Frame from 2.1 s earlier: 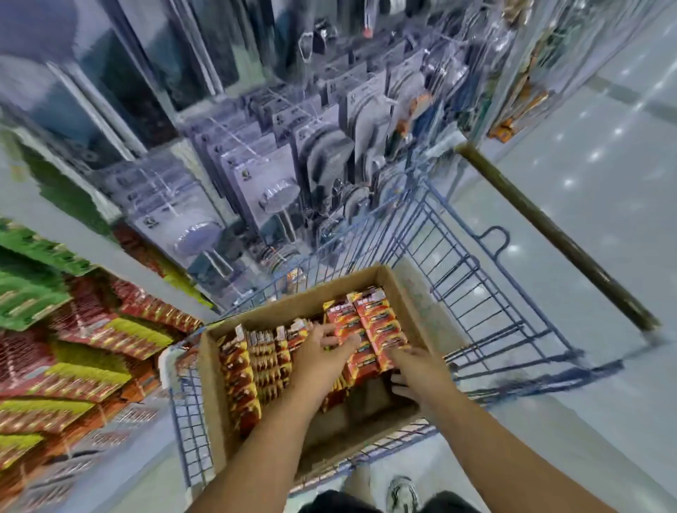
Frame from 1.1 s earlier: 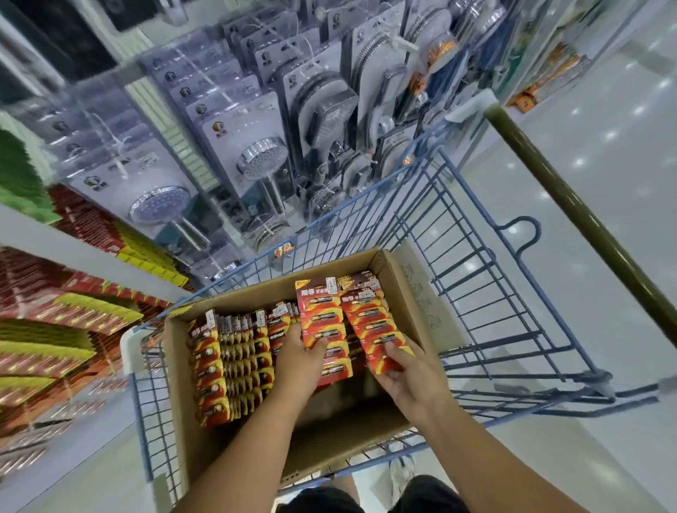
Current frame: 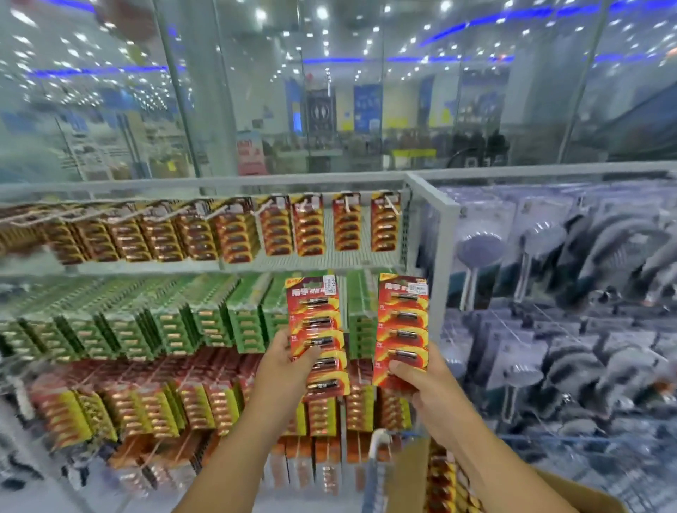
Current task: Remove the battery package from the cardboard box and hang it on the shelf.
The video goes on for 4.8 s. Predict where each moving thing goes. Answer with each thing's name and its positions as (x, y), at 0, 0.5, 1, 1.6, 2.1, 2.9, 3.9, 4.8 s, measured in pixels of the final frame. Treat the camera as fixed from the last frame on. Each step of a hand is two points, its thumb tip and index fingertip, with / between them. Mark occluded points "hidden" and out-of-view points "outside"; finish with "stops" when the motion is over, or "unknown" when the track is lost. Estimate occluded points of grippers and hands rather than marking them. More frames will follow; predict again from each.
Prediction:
red and yellow battery pack: (317, 335) (334, 274) (349, 256) (347, 254) (345, 235) (346, 227) (345, 221) (345, 221)
red and yellow battery pack: (401, 332) (400, 274) (404, 251) (394, 249) (388, 232) (385, 222) stops
left hand: (315, 343)/(313, 327) (328, 267)/(328, 260) (353, 241)/(344, 239) (345, 245)/(345, 240) (345, 232)/(341, 232) (343, 232)/(333, 237) (500, 399)/(480, 392) outside
right hand: (385, 361)/(393, 339) (395, 278)/(397, 272) (406, 245)/(403, 245) (399, 242)/(394, 244) (391, 230)/(388, 233) (385, 231)/(387, 240) (563, 437)/(573, 440) outside

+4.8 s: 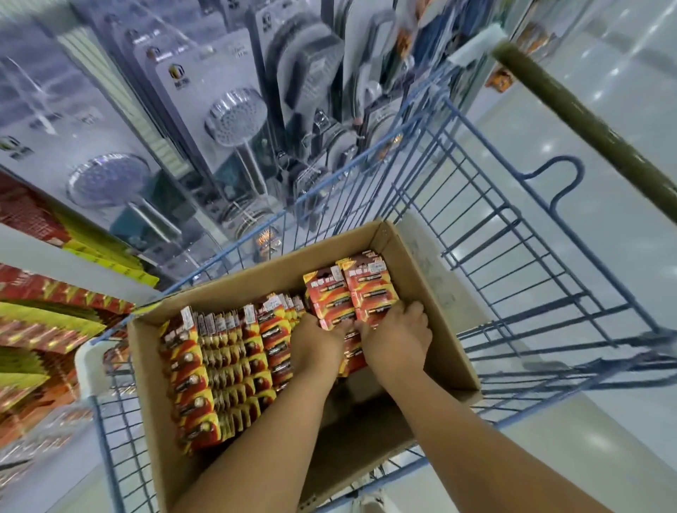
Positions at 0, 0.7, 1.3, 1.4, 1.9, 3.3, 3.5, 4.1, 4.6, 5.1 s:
red and yellow battery pack: (335, 317) (298, 332) hidden hidden hidden hidden hidden hidden hidden hidden
left hand: (347, 317)/(331, 322) (302, 328)/(288, 312) unknown
right hand: (361, 315)/(401, 301) (345, 324)/(387, 301) unknown

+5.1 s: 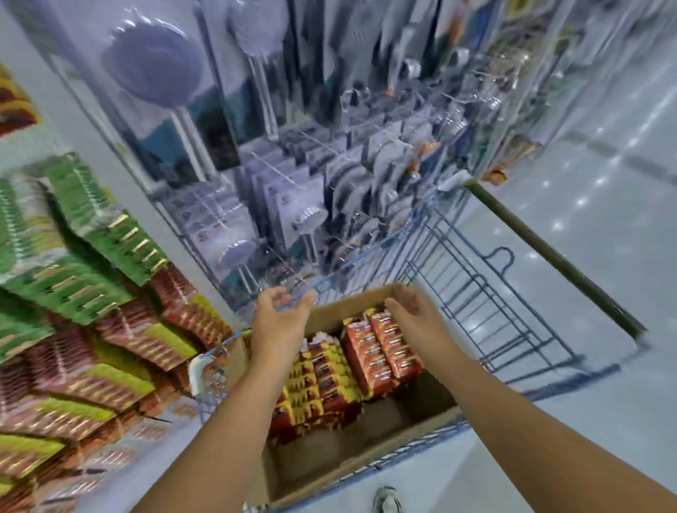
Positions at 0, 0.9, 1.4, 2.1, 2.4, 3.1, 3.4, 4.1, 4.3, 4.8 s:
red and yellow battery pack: (369, 355) (364, 348) (350, 350) (225, 308) outside outside outside outside outside outside
red and yellow battery pack: (394, 343) (389, 334) (390, 335) (298, 262) (107, 239) outside outside outside outside outside
left hand: (310, 287)/(287, 291) (370, 351)/(358, 355) (351, 350)/(342, 343) (223, 297)/(217, 289) outside outside outside outside outside outside
right hand: (382, 298)/(390, 295) (379, 347)/(410, 342) (376, 350)/(407, 336) (294, 265)/(299, 264) (124, 238)/(127, 224) outside outside outside outside outside

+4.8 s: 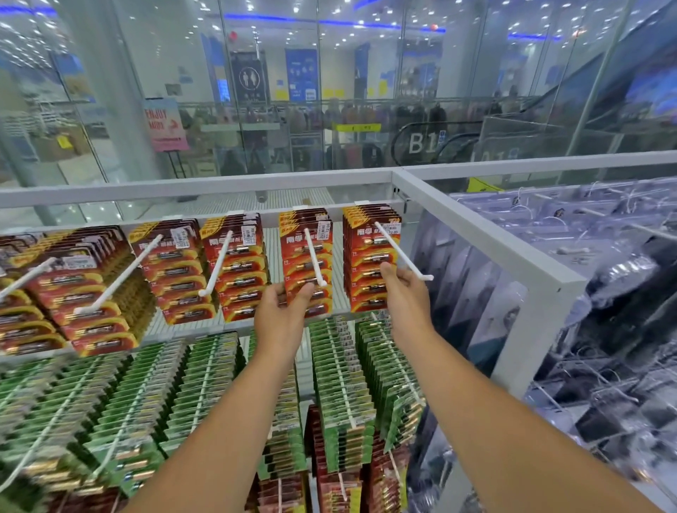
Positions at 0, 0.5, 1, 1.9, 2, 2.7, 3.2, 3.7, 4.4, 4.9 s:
red and yellow battery pack: (307, 269) (306, 251) stops
red and yellow battery pack: hidden hidden outside outside outside outside outside outside (336, 442) (327, 364)
red and yellow battery pack: hidden hidden hidden outside outside outside outside outside (488, 441) (442, 374)
left hand: (309, 283)/(295, 285) (345, 360)/(309, 347) outside outside outside outside outside outside/(352, 496) (327, 386)/(299, 345) (316, 339)/(304, 330)
right hand: (383, 264)/(384, 271) (410, 375)/(419, 361) outside outside outside outside outside (510, 511)/(487, 498) (453, 356)/(438, 354) (429, 318)/(417, 323)

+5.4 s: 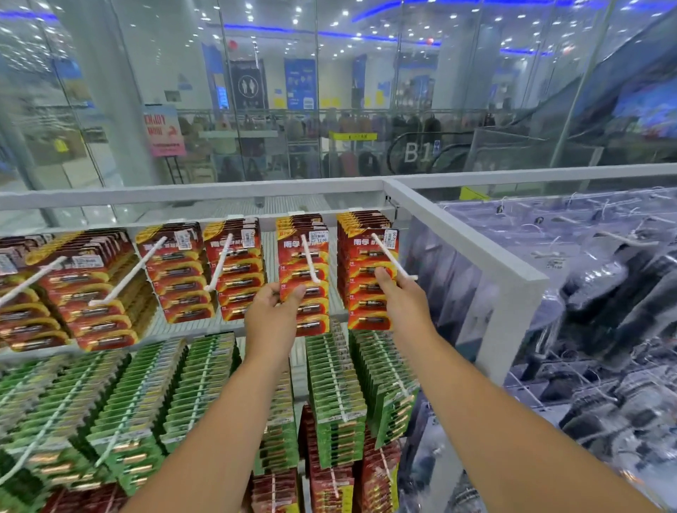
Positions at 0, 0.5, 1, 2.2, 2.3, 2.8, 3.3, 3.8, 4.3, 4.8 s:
red and yellow battery pack: (304, 282) (303, 275) (305, 258) stops
red and yellow battery pack: (371, 278) (369, 270) (365, 254) stops
red and yellow battery pack: hidden hidden hidden outside outside outside outside outside (276, 427) (316, 360)
red and yellow battery pack: hidden hidden hidden outside outside outside outside outside (422, 423) (425, 355)
left hand: (303, 283)/(292, 283) (300, 293)/(285, 294) (365, 405)/(331, 387) outside outside outside outside outside (275, 435)/(272, 416) (310, 360)/(312, 347)
right hand: (379, 268)/(376, 273) (371, 280)/(371, 286) (404, 422)/(417, 399) outside outside outside outside outside (436, 401)/(421, 394) (437, 332)/(426, 333)

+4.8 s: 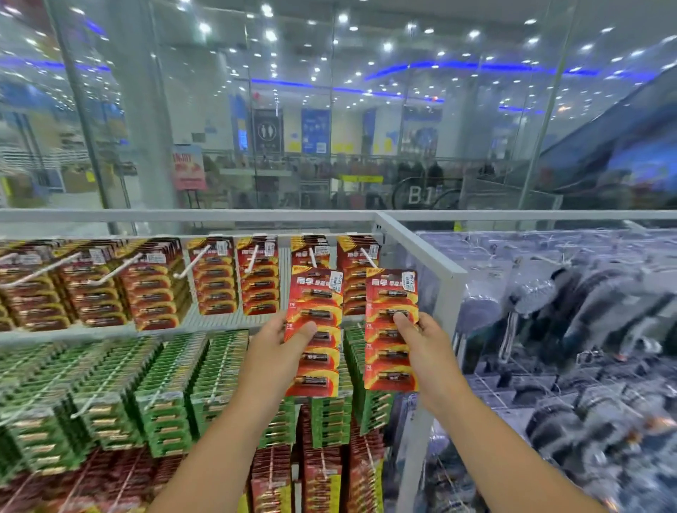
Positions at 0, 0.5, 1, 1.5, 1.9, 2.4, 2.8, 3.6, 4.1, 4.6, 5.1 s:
red and yellow battery pack: (314, 331) (312, 316) (309, 292) (310, 287) stops
red and yellow battery pack: (391, 329) (380, 318) (366, 290) (362, 282) stops
red and yellow battery pack: hidden hidden hidden hidden hidden outside outside outside outside (481, 511) (352, 407)
red and yellow battery pack: hidden hidden hidden hidden hidden outside outside outside outside outside (443, 404)
left hand: (310, 321)/(312, 314) (312, 306)/(308, 298) (308, 289)/(306, 289) (305, 301)/(292, 302) (320, 345)/(309, 337) (430, 431)/(417, 418) outside outside outside (481, 494)/(467, 482) (339, 381)/(335, 371)
right hand: (398, 310)/(392, 313) (391, 295)/(382, 301) (375, 277)/(373, 282) (369, 287)/(378, 295) (379, 364)/(387, 358) (547, 492)/(549, 481) outside outside outside outside (444, 400)/(434, 383)

